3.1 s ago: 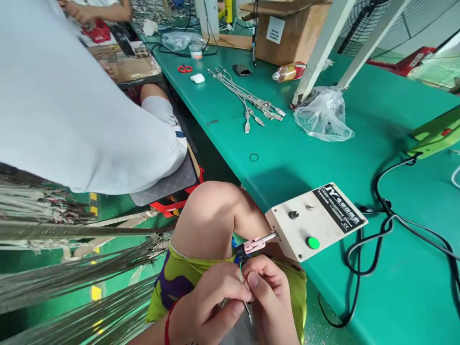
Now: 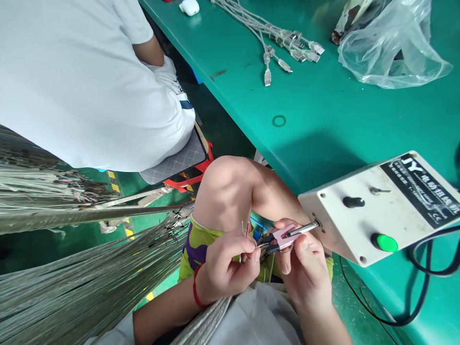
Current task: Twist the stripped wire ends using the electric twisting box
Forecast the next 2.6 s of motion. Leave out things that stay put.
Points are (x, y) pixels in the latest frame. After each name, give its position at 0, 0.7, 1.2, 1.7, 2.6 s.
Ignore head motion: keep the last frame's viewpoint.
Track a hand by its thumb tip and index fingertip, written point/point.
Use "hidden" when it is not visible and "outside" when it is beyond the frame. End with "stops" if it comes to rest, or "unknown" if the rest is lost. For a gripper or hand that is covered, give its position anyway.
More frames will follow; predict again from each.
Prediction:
left hand: (257, 252)/(255, 252) (252, 253)/(254, 251) (248, 250)/(251, 256) (246, 256)/(247, 259) (249, 255)/(250, 256)

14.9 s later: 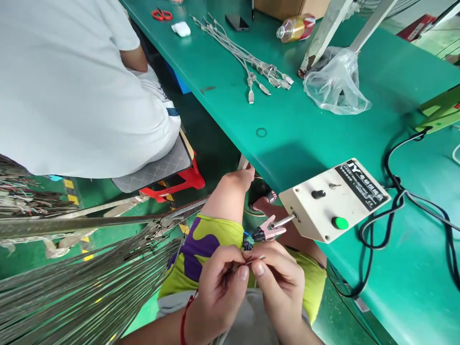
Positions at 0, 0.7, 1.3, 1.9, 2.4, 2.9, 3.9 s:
grey cable with stripped coloured wire ends: (246, 263) (247, 262) (246, 284) (246, 282) (248, 278) (252, 280) (245, 264)
left hand: (242, 267)/(247, 270) (243, 262)/(238, 259) (241, 284)/(240, 281) (243, 283)/(243, 281) (242, 279)/(245, 280) (248, 280)/(251, 286) (243, 266)/(245, 269)
right hand: (252, 262)/(241, 261) (252, 265)/(245, 261) (252, 294)/(241, 286) (249, 291)/(249, 284) (249, 286)/(252, 284) (258, 285)/(258, 284) (251, 270)/(249, 268)

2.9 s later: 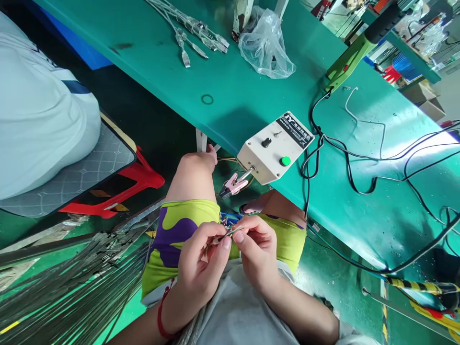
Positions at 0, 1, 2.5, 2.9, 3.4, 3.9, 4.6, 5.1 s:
grey cable with stripped coloured wire ends: (227, 234) (218, 224) (227, 230) (233, 226) (226, 232) (223, 236) (215, 229) (201, 241)
left hand: (225, 236)/(228, 240) (217, 228)/(220, 230) (226, 233)/(227, 237) (232, 229)/(233, 233) (225, 235)/(227, 240) (222, 239)/(224, 245) (214, 235)/(215, 235) (207, 236)/(204, 239)
right hand: (232, 233)/(233, 235) (223, 224)/(223, 227) (232, 230)/(231, 232) (241, 224)/(236, 228) (233, 231)/(231, 236) (230, 235)/(227, 240) (221, 216)/(218, 225) (207, 236)/(208, 231)

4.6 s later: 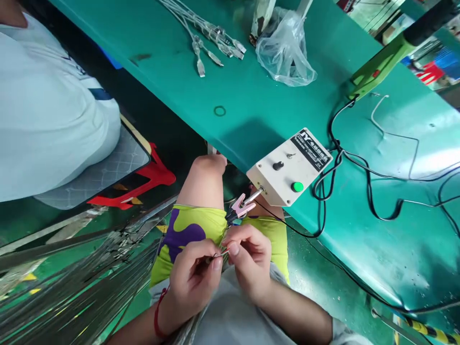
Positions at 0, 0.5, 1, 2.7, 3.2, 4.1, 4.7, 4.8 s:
grey cable with stripped coloured wire ends: (219, 254) (205, 267) (219, 251) (215, 230) (213, 227) (215, 247) (226, 256) (226, 254)
left hand: (218, 257)/(218, 258) (211, 261)/(208, 264) (224, 252)/(223, 253) (219, 230)/(217, 235) (213, 230)/(214, 240) (216, 248)/(216, 253) (230, 257)/(231, 256) (231, 256)/(232, 255)
right hand: (226, 244)/(222, 251) (210, 264)/(211, 259) (233, 244)/(229, 246) (250, 201)/(225, 196) (296, 210)/(303, 194) (269, 230)/(271, 255) (232, 241)/(233, 250) (232, 240)/(234, 250)

